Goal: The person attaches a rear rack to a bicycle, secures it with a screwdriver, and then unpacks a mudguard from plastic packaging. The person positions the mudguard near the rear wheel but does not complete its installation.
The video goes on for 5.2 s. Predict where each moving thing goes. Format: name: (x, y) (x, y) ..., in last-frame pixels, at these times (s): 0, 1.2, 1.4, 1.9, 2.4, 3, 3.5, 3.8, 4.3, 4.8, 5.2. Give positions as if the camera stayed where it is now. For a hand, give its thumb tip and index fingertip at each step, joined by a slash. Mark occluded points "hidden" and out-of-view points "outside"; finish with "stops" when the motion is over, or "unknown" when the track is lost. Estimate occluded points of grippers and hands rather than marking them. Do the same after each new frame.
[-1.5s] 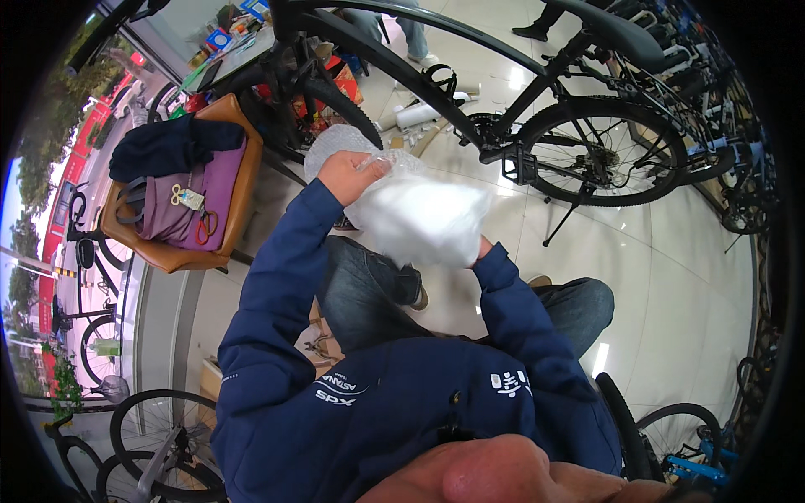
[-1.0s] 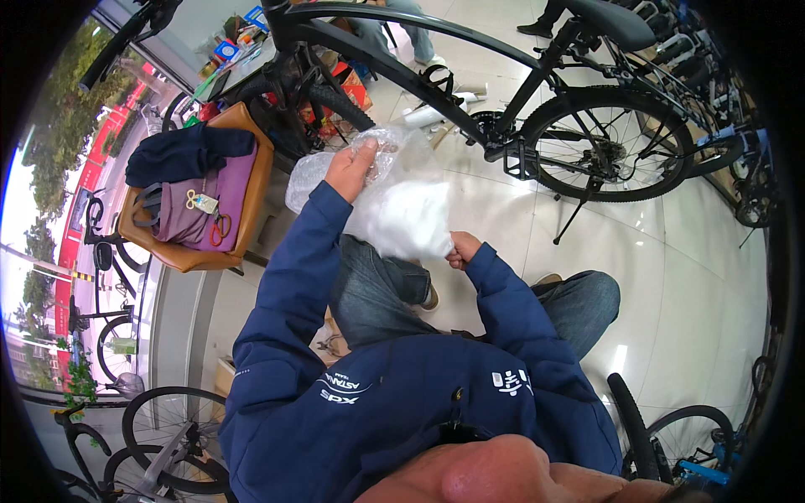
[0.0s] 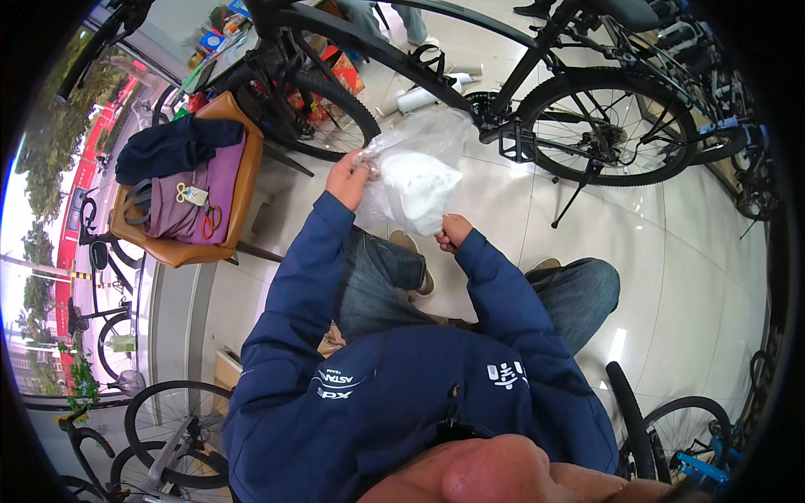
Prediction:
bubble wrap bag with white packing: (418, 179) (407, 200) (406, 186) (446, 154) (421, 207) (441, 201) (455, 234) (455, 233) (448, 204) (452, 188) (444, 182)
small white foam piece: hidden hidden hidden hidden hidden hidden (393, 192) (393, 192) (393, 192) (395, 172) (390, 168)
left hand: (363, 167)/(373, 156) (383, 158)/(405, 170) (396, 171)/(418, 184) (420, 219)/(424, 210) (377, 162)/(383, 161) (413, 158)/(407, 154) (459, 194)/(459, 191) (448, 194)/(448, 183) (392, 206)/(390, 187) (388, 185)/(390, 177) (405, 201)/(405, 184)
right hand: (436, 212)/(437, 225) (448, 205)/(450, 214) (453, 201)/(451, 205) (452, 187)/(437, 182) (424, 223)/(443, 225) (495, 249)/(493, 229) (464, 197)/(466, 157) (462, 193)/(457, 178) (495, 184)/(497, 187) (498, 182)/(499, 187) (473, 154)/(484, 168)

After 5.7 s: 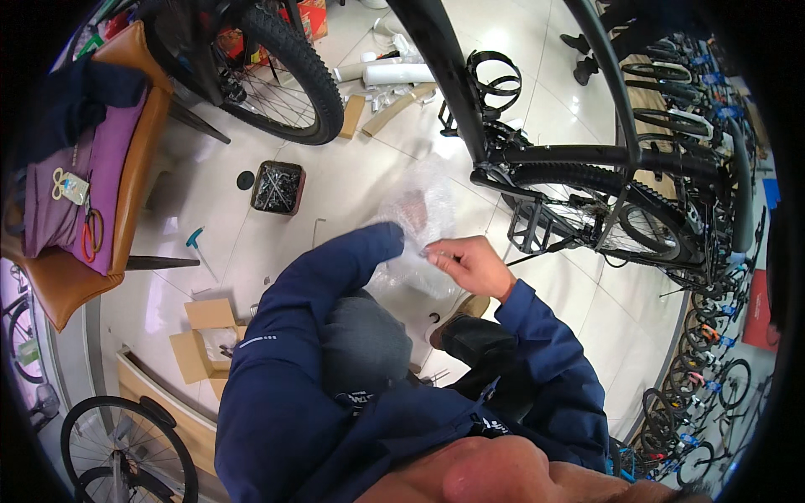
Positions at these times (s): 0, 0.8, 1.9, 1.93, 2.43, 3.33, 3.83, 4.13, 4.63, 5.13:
bubble wrap bag with white packing: (418, 226) (416, 205) (425, 202) (427, 202) (429, 204) (427, 207) (408, 215) (407, 191) stops
long clear plastic sleeve: hidden (306, 336) (306, 336) (306, 336) (306, 336) (282, 316) (292, 291) (309, 276) (307, 214) (334, 261)
dark mudguard in plastic wrap: hidden hidden hidden hidden hidden hidden (317, 229) (340, 213) (403, 153) (349, 209)
open cardboard box with pliers: (211, 342) (211, 342) (211, 359) (211, 358) (198, 365) stops
left hand: (428, 221)/(425, 195) (310, 353)/(304, 350) (256, 366)/(263, 364) (256, 362)/(262, 358) (250, 399)/(253, 399) (276, 348)/(273, 338) (254, 344)/(251, 319) (246, 316)/(242, 288) (229, 317)/(222, 307) (312, 287)/(288, 252)
right hand: (438, 251)/(435, 246) (499, 223)/(496, 213) (501, 241)/(498, 234) (500, 242)/(498, 234) (501, 242)/(498, 235) (497, 249)/(495, 237) (416, 244)/(408, 227) (391, 235)/(394, 230) (481, 176)/(461, 173) (380, 234)/(376, 229)

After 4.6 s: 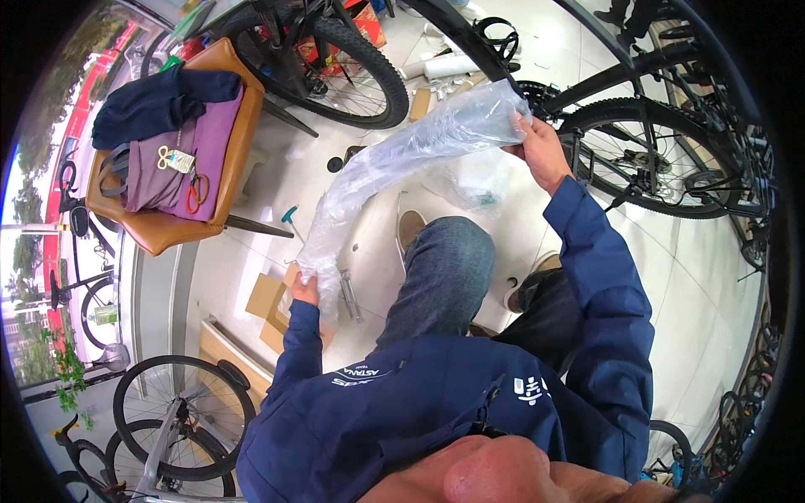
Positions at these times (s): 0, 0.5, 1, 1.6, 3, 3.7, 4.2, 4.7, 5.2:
long clear plastic sleeve: (384, 163) (405, 193) (329, 215) (302, 251) (387, 163) (392, 171) (393, 157) (342, 174) (376, 184)
dark mudguard in plastic wrap: (463, 123) (421, 176) (359, 198) (367, 243) stops
left hand: (317, 274)/(312, 266) (391, 228)/(369, 196) (348, 233)/(368, 235) (327, 271)/(321, 266) (389, 175)/(371, 148) (396, 180)/(393, 167) (383, 177)/(378, 167) (331, 204)/(315, 187) (358, 241)/(341, 200)
right hand: (514, 114)/(501, 118) (437, 160)/(437, 163) (450, 162)/(451, 169) (486, 181)/(486, 183) (402, 172)/(399, 149) (414, 178)/(413, 153) (411, 155)/(407, 135) (461, 170)/(465, 149) (386, 226)/(386, 203)

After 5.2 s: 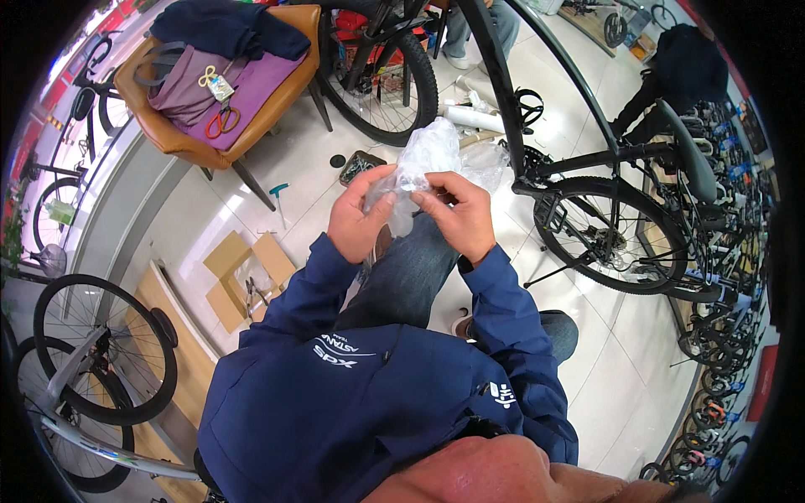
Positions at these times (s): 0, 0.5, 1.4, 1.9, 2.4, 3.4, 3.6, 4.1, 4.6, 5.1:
bubble wrap bag with white packing: (484, 166) (484, 166) (484, 166) (484, 166) (484, 166) (460, 181) (466, 187) (479, 202) (457, 198) (461, 184)
long clear plastic sleeve: (423, 163) (413, 190) (408, 217) (401, 212) (339, 182) (442, 144) (463, 176) hidden hidden hidden
clear plastic scrap: hidden hidden hidden hidden (367, 263) (420, 242) (420, 242) (420, 242) (412, 237) (466, 187)
left hand: (392, 199)/(389, 165) (401, 219)/(399, 207) (397, 241)/(403, 230) (390, 234)/(402, 232) (305, 200)/(322, 190) (432, 146)/(434, 133) (451, 179)/(461, 170) (461, 184)/(461, 172) (431, 198)/(418, 176) (422, 186)/(420, 184)
right hand: (417, 197)/(423, 181) (411, 223)/(420, 213) (456, 216)/(472, 198) (415, 247)/(423, 231) (383, 256)/(397, 227) (461, 189)/(468, 177) (469, 211)/(471, 209) (502, 230)/(514, 216) (416, 247)/(418, 236) (459, 205)/(460, 206)

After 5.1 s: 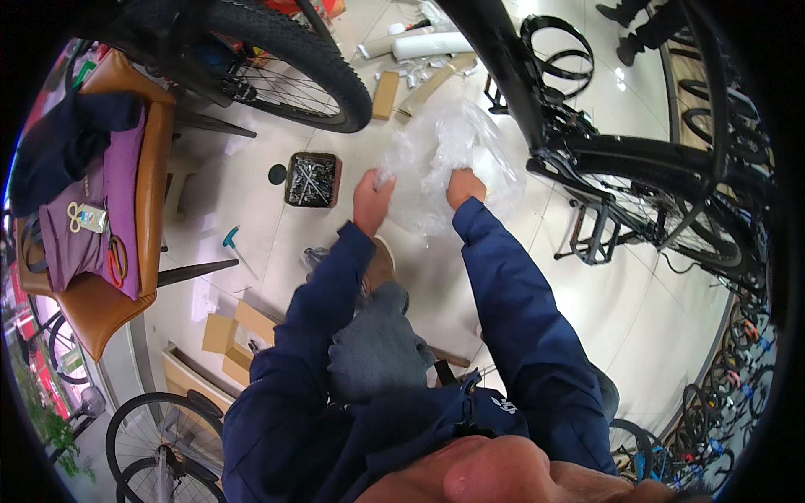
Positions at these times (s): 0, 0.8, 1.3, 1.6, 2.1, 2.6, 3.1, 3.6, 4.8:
bubble wrap bag with white packing: (447, 163) (444, 131) (407, 51) stops
left hand: (392, 182)/(389, 176) (418, 152)/(395, 124) (393, 203)/(387, 192) (376, 263)/(377, 259) (356, 332)/(355, 329) (303, 279)/(306, 272) (487, 285)/(493, 255) (488, 257)/(488, 231) (481, 221)/(479, 201)
right hand: (453, 177)/(454, 175) (441, 206)/(457, 180) (423, 137)/(435, 123) (470, 297)/(468, 279) (637, 343)/(637, 331) (487, 388)/(490, 384) (462, 300)/(466, 294) (494, 396)/(500, 399) (446, 429)/(452, 440)

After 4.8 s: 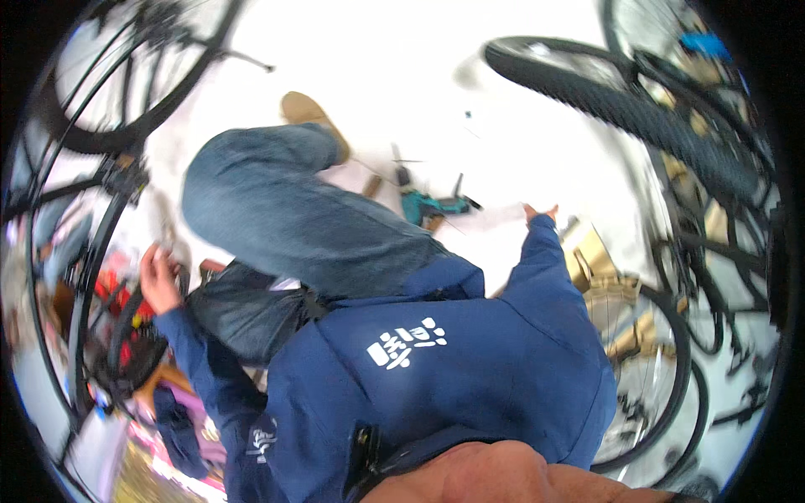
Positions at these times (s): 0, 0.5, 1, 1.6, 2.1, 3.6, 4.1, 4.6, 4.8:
small crumpled clear plastic bag: (563, 226) (429, 107) (138, 440) hidden hidden hidden hidden hidden hidden
left hand: (159, 253)/(157, 245) (162, 263)/(156, 247) (145, 308)/(139, 279) (111, 247)/(115, 250) (127, 228)/(122, 232) (181, 301)/(179, 291) (178, 275)/(180, 260) (160, 281)/(160, 266) (156, 283)/(155, 270)
right hand: (527, 203)/(550, 200) (452, 83)/(447, 79) (149, 303)/(119, 317) (217, 261)/(197, 248) (209, 257)/(192, 242) (174, 253)/(168, 231) (166, 227)/(158, 215) (146, 180)/(149, 172) (101, 161)/(108, 159)

